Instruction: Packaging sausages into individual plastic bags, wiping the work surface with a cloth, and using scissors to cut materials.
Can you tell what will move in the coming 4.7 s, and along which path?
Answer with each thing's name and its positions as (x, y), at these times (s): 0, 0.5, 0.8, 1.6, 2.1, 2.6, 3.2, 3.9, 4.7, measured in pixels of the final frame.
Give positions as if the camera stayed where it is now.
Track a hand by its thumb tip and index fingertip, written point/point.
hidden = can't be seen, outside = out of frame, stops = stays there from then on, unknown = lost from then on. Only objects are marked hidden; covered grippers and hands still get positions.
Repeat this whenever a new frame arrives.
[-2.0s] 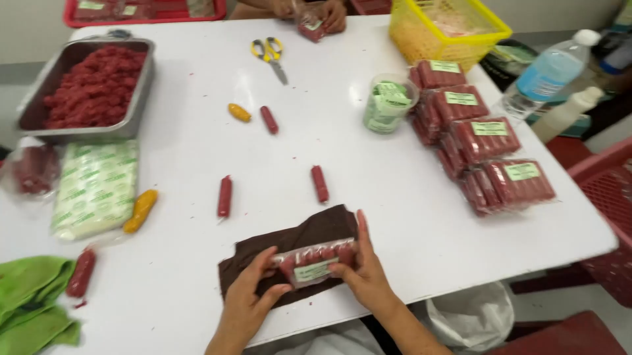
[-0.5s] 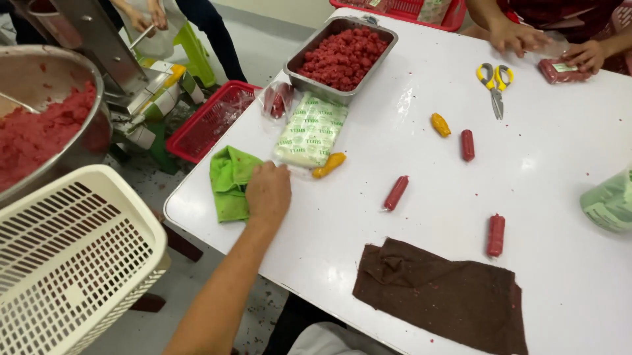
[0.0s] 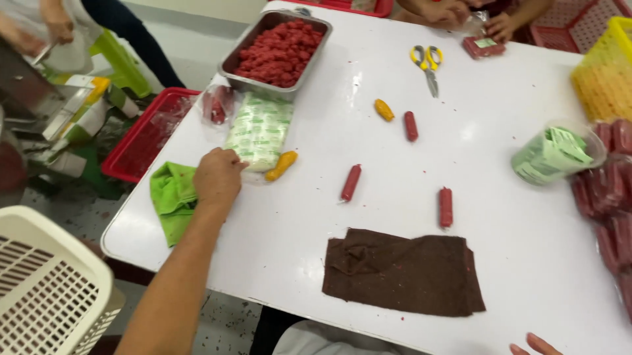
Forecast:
clear plastic bag: hidden (405, 336) (509, 289) (490, 266) (487, 263) (487, 262) (494, 259) (454, 260) (454, 285)
red sausage: (445, 207) (445, 207) (445, 207) (445, 207) (445, 207) (445, 207) (463, 228) hidden hidden
red sausage: (351, 182) (351, 182) (351, 182) (351, 182) (410, 190) (436, 218) (448, 225) hidden hidden
red sausage: (411, 125) (411, 125) (411, 125) (411, 125) (411, 125) (430, 159) (461, 215) hidden hidden
left hand: (243, 162)/(236, 164) (411, 312)/(413, 312) (459, 319)/(461, 290) (444, 221)/(449, 205) (408, 196)/(411, 193) (408, 137)/(418, 132) (444, 237)/(464, 226) (424, 327)/(446, 293) (417, 326)/(416, 305)

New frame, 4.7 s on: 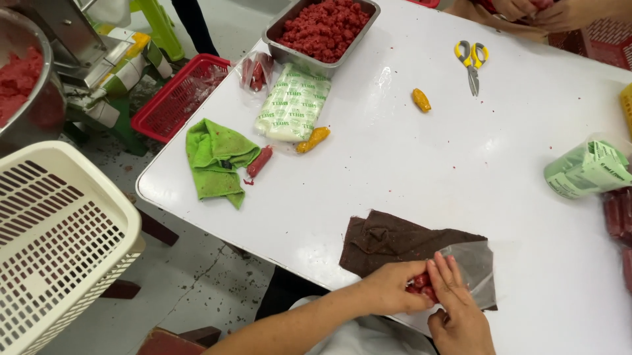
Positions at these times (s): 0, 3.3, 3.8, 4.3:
clear plastic bag: (472, 274) hidden hidden (429, 245)
red sausage with torn end: (259, 162) (93, 14) hidden hidden
left hand: (432, 305)/(432, 287) (61, 24)/(35, 27) (66, 59)/(36, 55) (199, 137)/(189, 110)

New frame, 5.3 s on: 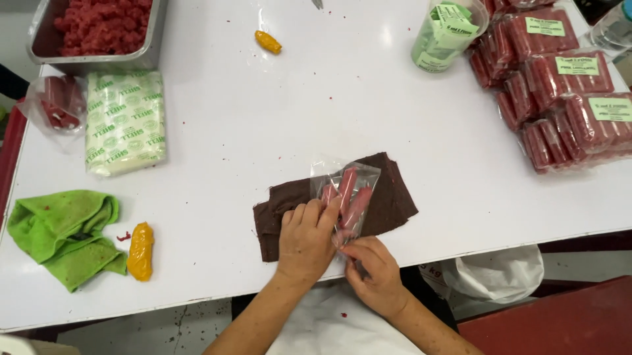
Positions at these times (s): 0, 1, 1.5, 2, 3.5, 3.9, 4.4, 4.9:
clear plastic bag: (344, 197) (363, 196) (474, 261) (549, 213) stops
left hand: (334, 223)/(337, 199) (329, 220)/(335, 198) (392, 273)/(398, 232) (353, 232)/(359, 217) unknown
right hand: (350, 256)/(346, 248) (347, 248)/(356, 202) (541, 267)/(512, 237) (542, 252)/(535, 212) outside outside outside outside

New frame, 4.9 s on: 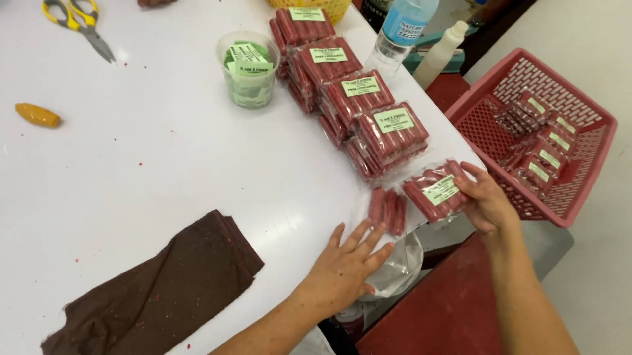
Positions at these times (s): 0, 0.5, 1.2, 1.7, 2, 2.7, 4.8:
clear plastic bag: (383, 217) (308, 231) (308, 228) (308, 228) (308, 228) (308, 228) hidden
labeled sausage pack: (392, 129) (392, 129) (390, 133) (387, 127) (383, 117) (376, 116) (376, 116)
labeled sausage pack: (439, 190) (404, 192) (374, 176) stops
left hand: (373, 293)/(392, 245) (312, 307)/(311, 262) (310, 311)/(312, 268) (313, 309)/(315, 267) (315, 308)/(316, 267) (312, 307)/(315, 269) (288, 283)/(298, 272)
right hand: (456, 181)/(459, 164) (411, 182)/(423, 164) (404, 155)/(405, 160) (389, 144)/(393, 136) (384, 134)/(384, 130) (402, 218)/(451, 180) unknown

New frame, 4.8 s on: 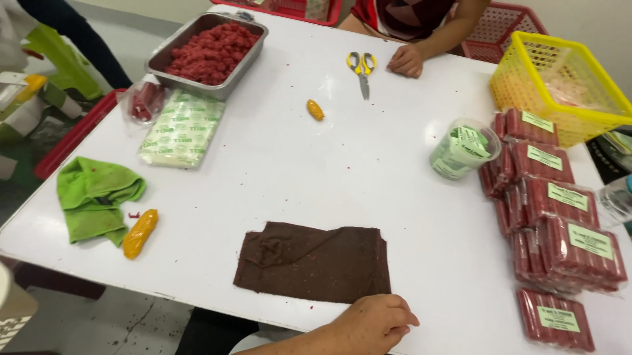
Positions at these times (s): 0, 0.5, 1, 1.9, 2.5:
brown cloth: (314, 261) (314, 261) (314, 261) (309, 263) (316, 243)
left hand: (404, 328)/(416, 326) (407, 332)/(416, 328) (396, 343)/(399, 341) (323, 299)/(348, 267) (313, 117)/(323, 113)

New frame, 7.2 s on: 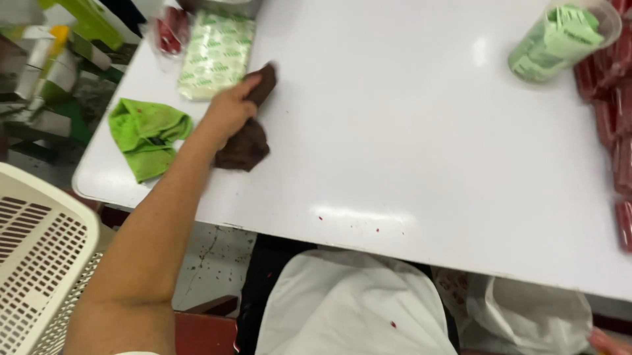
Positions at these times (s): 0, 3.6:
brown cloth: (245, 133) (464, 290)
left hand: (255, 114)/(266, 82) (428, 303)/(466, 281)
right hand: outside/(590, 309) outside

